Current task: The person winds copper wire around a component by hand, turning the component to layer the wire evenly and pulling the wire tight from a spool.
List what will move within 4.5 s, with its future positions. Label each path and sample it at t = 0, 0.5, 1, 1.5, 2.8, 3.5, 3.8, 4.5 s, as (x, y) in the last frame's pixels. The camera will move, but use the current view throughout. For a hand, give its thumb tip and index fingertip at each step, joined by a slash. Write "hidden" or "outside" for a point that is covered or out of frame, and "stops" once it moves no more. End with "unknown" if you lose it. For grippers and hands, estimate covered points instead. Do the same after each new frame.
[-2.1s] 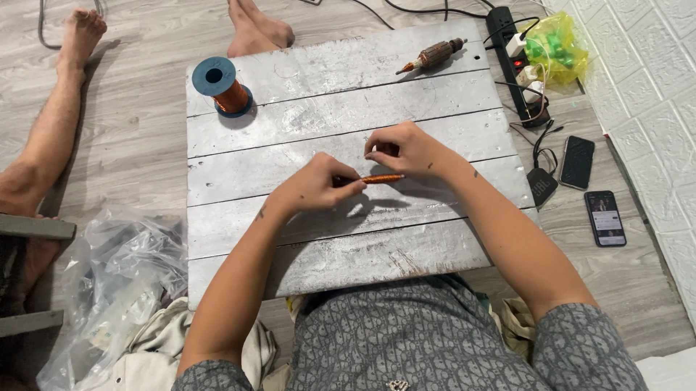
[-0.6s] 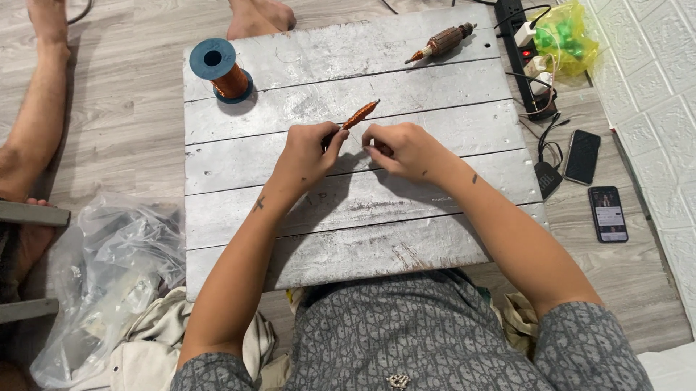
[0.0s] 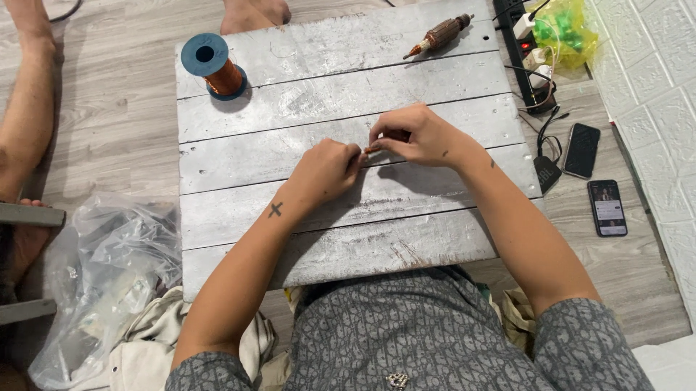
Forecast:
thin rod wound with copper wire: (371, 150) (365, 122) (370, 150) (347, 113) (371, 139) (366, 125) (363, 115) (372, 153)
left hand: (357, 159)/(355, 162) (351, 135)/(352, 144) (358, 160)/(356, 162) (335, 129)/(337, 136) (355, 148)/(356, 159) (350, 139)/(348, 144) (350, 129)/(351, 139) (364, 163)/(357, 160)
right hand: (371, 141)/(368, 141) (366, 140)/(361, 140) (368, 137)/(367, 139) (368, 147)/(360, 143) (372, 139)/(371, 137) (376, 155)/(379, 155) (371, 151)/(367, 148) (374, 141)/(373, 140)

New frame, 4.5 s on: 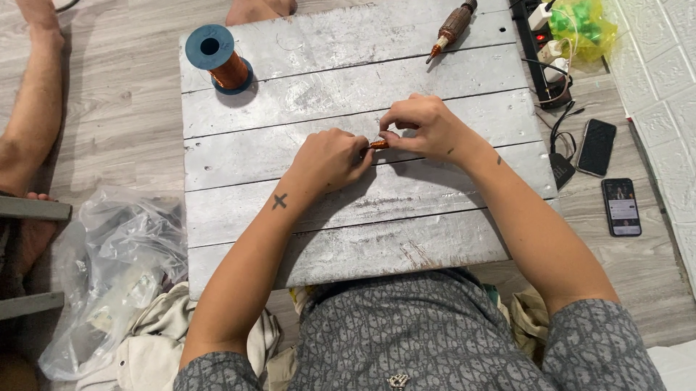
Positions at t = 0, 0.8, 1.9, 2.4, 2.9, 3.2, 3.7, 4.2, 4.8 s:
thin rod wound with copper wire: (377, 144) (374, 110) (375, 132) (375, 123) (377, 104) (389, 133) (370, 112) (331, 85) (184, 49)
brown motor armature: (454, 27) (454, 27) (454, 27) (454, 27) (454, 27) (454, 27) (454, 27) (476, 62) (465, 58)
left hand: (369, 155)/(361, 152) (359, 124)/(359, 132) (368, 143)/(360, 144) (363, 133)/(360, 140) (365, 119)/(365, 132) (373, 140)/(375, 152) (359, 127)/(354, 130) (333, 102)/(335, 116) (201, 74)/(229, 84)
right hand: (379, 132)/(378, 131) (377, 140)/(374, 136) (381, 135)/(381, 134) (378, 137)/(383, 137) (379, 128)/(382, 129) (383, 128)/(382, 128) (371, 138)/(371, 133) (432, 98)/(429, 74) (468, 87)/(461, 32)

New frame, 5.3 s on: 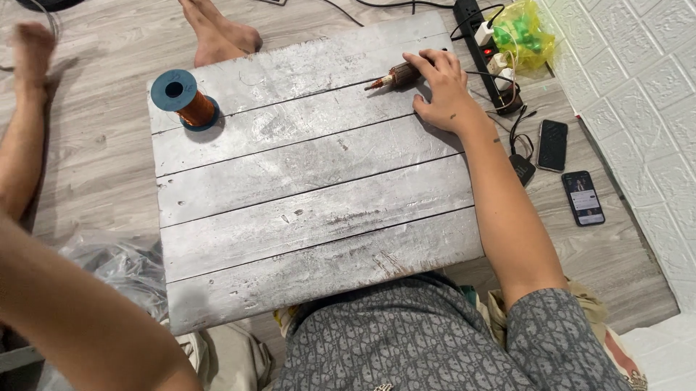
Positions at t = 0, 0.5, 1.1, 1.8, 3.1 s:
thin rod wound with copper wire: hidden hidden (338, 122) (351, 157) (361, 179)
right hand: (418, 98)/(405, 58) (417, 95)/(405, 56) (336, 156)/(329, 136) (365, 152)/(361, 152) (349, 160)/(350, 157)

